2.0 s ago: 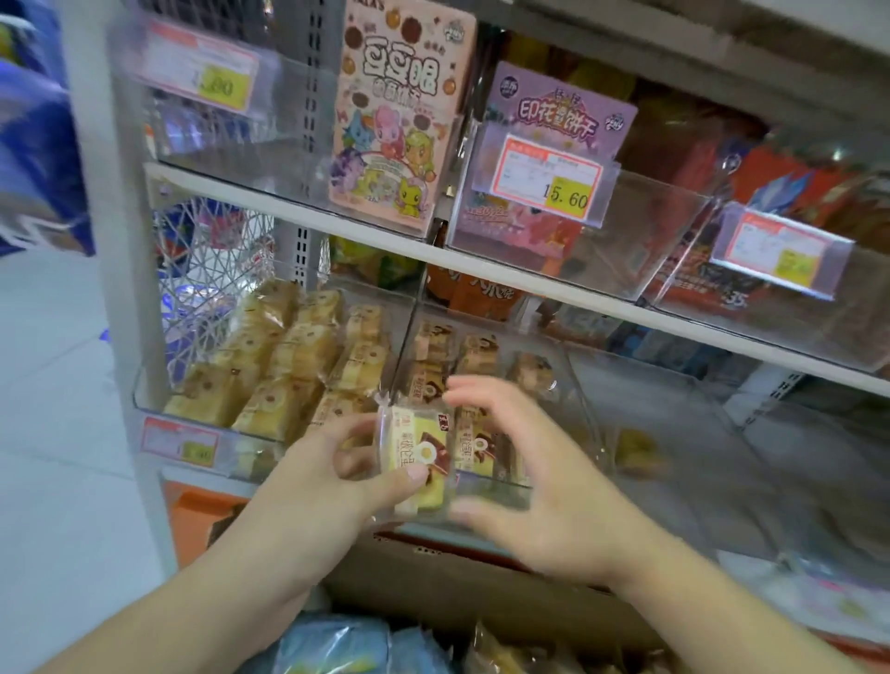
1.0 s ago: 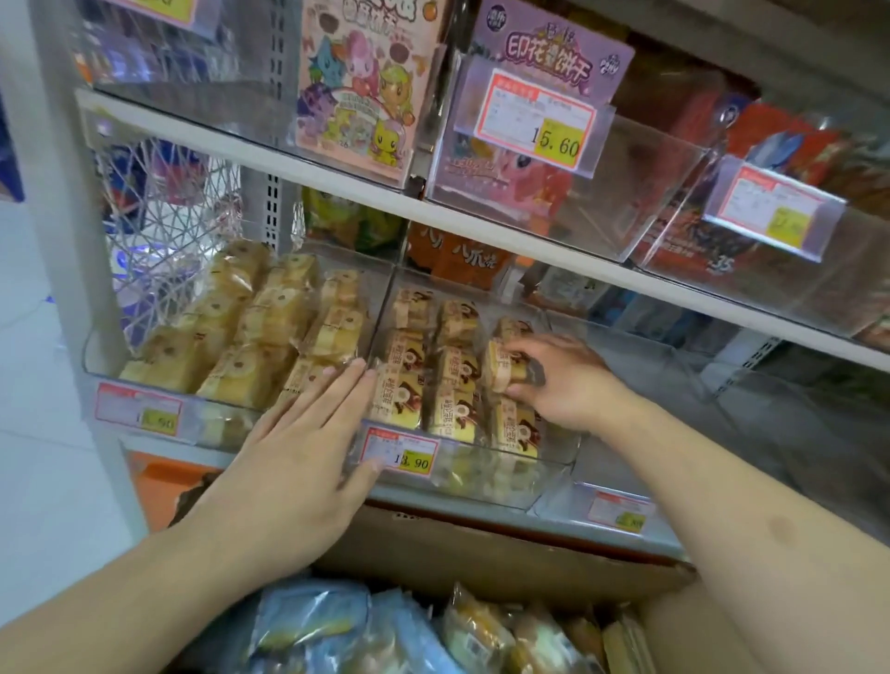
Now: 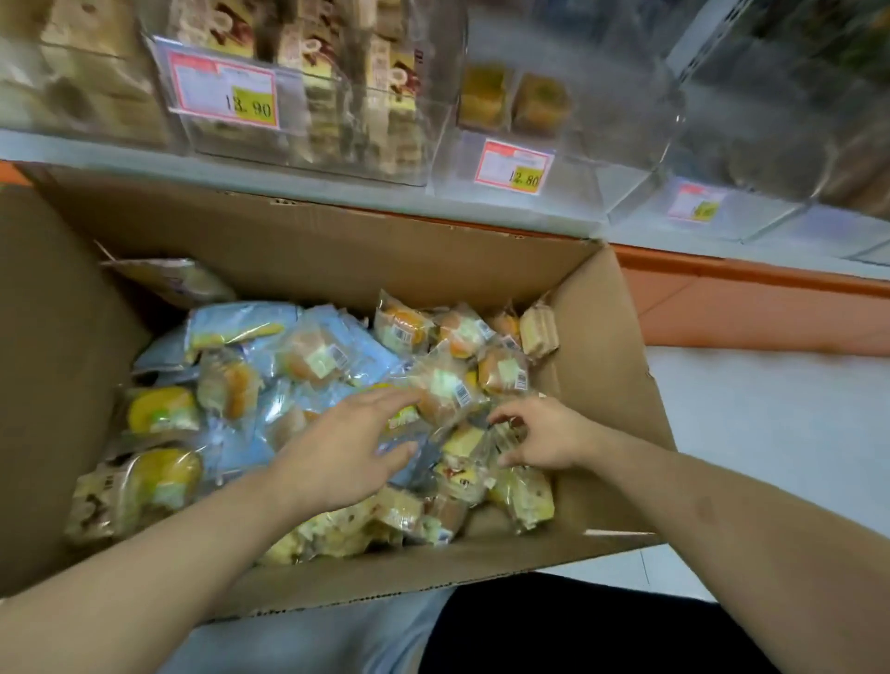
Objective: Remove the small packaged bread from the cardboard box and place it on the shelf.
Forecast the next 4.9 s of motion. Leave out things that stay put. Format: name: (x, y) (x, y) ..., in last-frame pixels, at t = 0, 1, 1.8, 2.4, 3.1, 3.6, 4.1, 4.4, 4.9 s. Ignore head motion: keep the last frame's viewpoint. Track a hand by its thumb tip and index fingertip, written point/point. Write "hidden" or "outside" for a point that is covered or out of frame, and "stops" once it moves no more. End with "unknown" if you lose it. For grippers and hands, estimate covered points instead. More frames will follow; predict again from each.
yellow bread packet with brown print: (463, 441) (394, 447) (360, 357) (208, 254) (129, 111) (128, 63) (109, 36) outside outside
yellow bread packet with brown print: (462, 477) (459, 472) (451, 386) (302, 282) (261, 119) outside outside stops
left hand: (419, 435)/(423, 382) (393, 473)/(397, 433) (391, 343)/(354, 362) (271, 270)/(283, 273) outside/(182, 35) outside outside outside outside
right hand: (497, 466)/(491, 419) (462, 470)/(459, 443) (472, 416)/(439, 360) (341, 255)/(272, 136) (188, 139)/outside outside outside (74, 43)/outside outside

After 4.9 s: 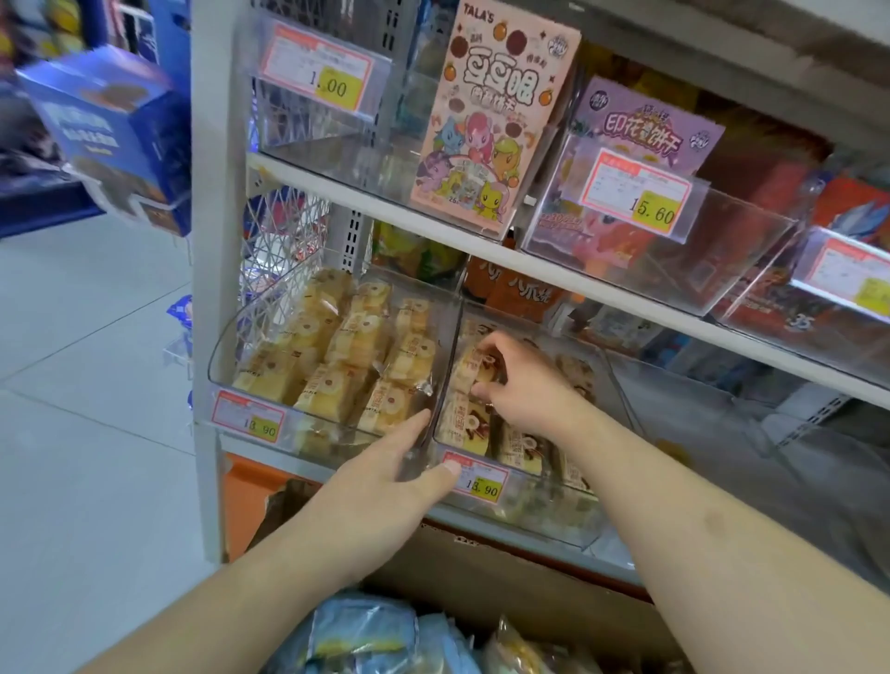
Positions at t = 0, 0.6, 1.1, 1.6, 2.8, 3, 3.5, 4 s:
yellow bread packet with brown print: outside outside outside outside outside outside outside (524, 641)
left hand: (461, 448)/(433, 389) (508, 573)/(498, 518) outside outside outside outside outside/(616, 652) outside/(556, 615)
right hand: (472, 386)/(476, 343) (618, 552)/(611, 503) outside outside outside outside outside (637, 665)/(649, 667)

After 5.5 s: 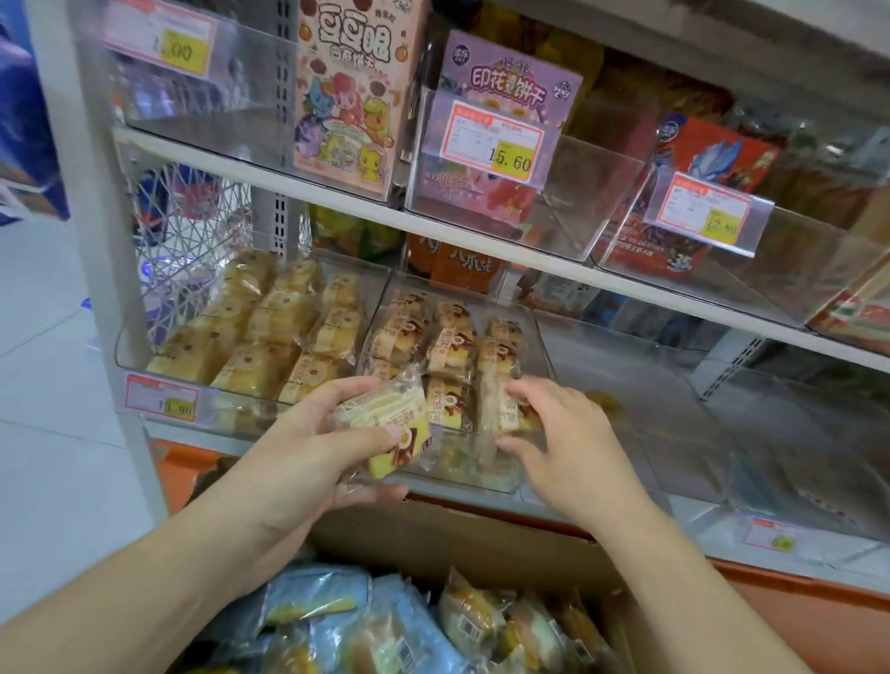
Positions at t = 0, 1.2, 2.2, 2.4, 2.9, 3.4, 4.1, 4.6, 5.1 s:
yellow bread packet with brown print: (387, 424) (439, 395) (451, 388) stops
pale yellow bread packet: hidden hidden outside outside outside outside outside (423, 597) outside
pale yellow bread packet: outside outside outside outside outside outside (498, 636) (487, 599) (446, 609)
left hand: (397, 437)/(388, 386) (417, 429)/(385, 351) (400, 603)/(390, 494) outside/(400, 623) outside outside outside/(393, 567) (388, 577)/(395, 496) (439, 652)/(410, 551)
right hand: (499, 434)/(503, 374) (433, 424)/(441, 372) (481, 528)/(482, 461) outside outside outside (524, 636)/(516, 582) (513, 588)/(506, 545) (451, 604)/(464, 524)

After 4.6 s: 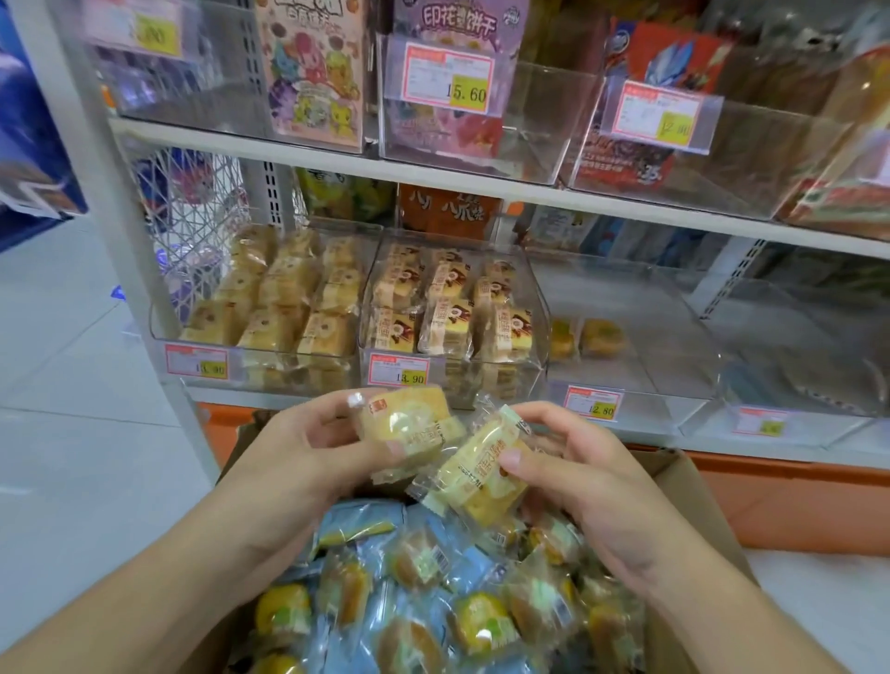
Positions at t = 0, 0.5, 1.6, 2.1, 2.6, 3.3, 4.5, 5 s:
pale yellow bread packet: (407, 424) (388, 480) (181, 338) (192, 342) (160, 307) (150, 306) (232, 274) (231, 284)
pale yellow bread packet: (483, 468) (450, 478) (313, 317) (315, 319) (322, 328) stops
left hand: (401, 461)/(401, 404) (445, 504)/(420, 446) (207, 344)/(193, 318) (214, 348)/(201, 318) (188, 310)/(189, 308) (163, 309)/(153, 311) (167, 326)/(131, 276) (208, 398)/(201, 342)
right hand: (503, 458)/(496, 429) (454, 475)/(459, 414) (302, 328)/(310, 279) (305, 331)/(307, 278) (200, 347)/(221, 292) (188, 354)/(186, 283) (214, 281)/(227, 250) (215, 321)/(215, 270)

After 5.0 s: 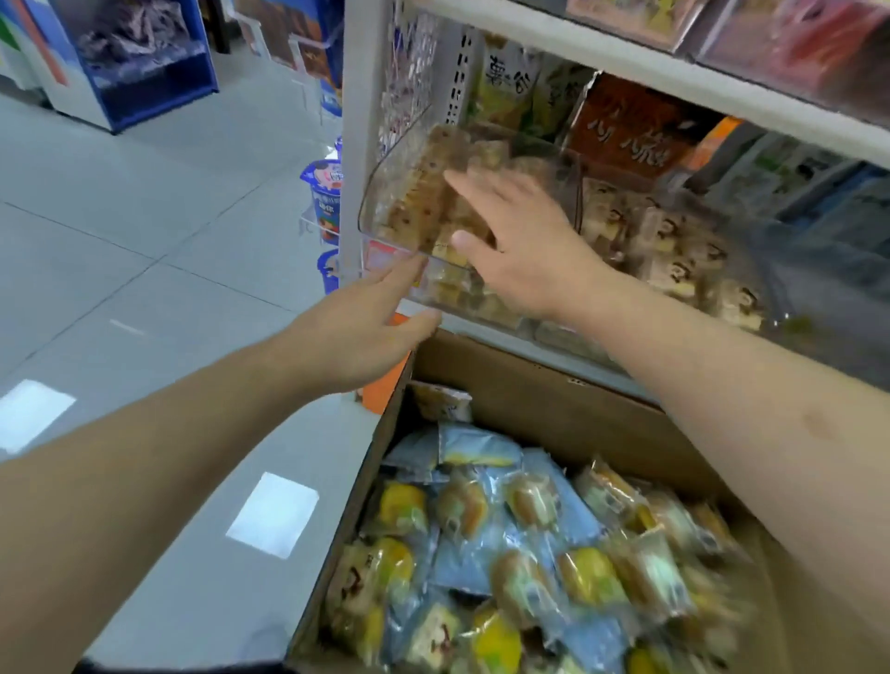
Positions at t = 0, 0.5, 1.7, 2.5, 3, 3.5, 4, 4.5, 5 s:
round brown bun in clear wrapper: (462, 507) (462, 507) (582, 509) hidden hidden hidden hidden hidden hidden
yellow bread packet with brown print: (352, 581) (352, 581) (352, 581) (352, 581) (352, 581) (354, 587) (447, 508) (406, 516) (414, 511)
left hand: (439, 305)/(425, 245) (430, 455)/(412, 370) (624, 534)/(608, 489) (696, 432)/(676, 394) (480, 467)/(462, 392) (424, 432)/(418, 378) (495, 508)/(465, 446) (435, 507)/(438, 449) (446, 503)/(441, 447)
right hand: (454, 226)/(453, 168) (498, 474)/(506, 425) (644, 482)/(644, 434) (858, 378)/(875, 363) (498, 635)/(483, 584) (360, 579)/(374, 576) (467, 510)/(478, 484) (432, 647)/(409, 604) (432, 660)/(407, 619)

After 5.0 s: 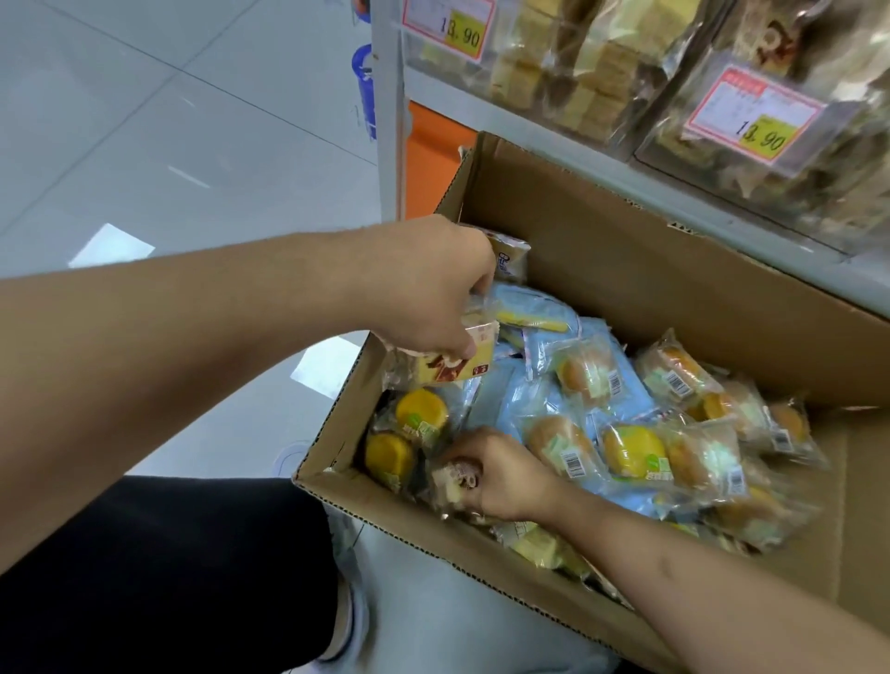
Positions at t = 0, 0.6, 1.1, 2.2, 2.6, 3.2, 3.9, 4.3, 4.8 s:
yellow bread packet with brown print: (448, 356) (731, 217) outside outside outside outside outside outside outside
yellow bread packet with brown print: (456, 485) (775, 308) outside outside outside outside outside outside outside
left hand: (487, 350)/(487, 288) (764, 191)/(703, 177) (792, 287)/outside (753, 83)/outside outside outside outside (762, 43)/outside (828, 32)/outside
right hand: (457, 500)/(436, 462) (887, 287)/(811, 291) (880, 330)/outside outside outside outside outside outside outside

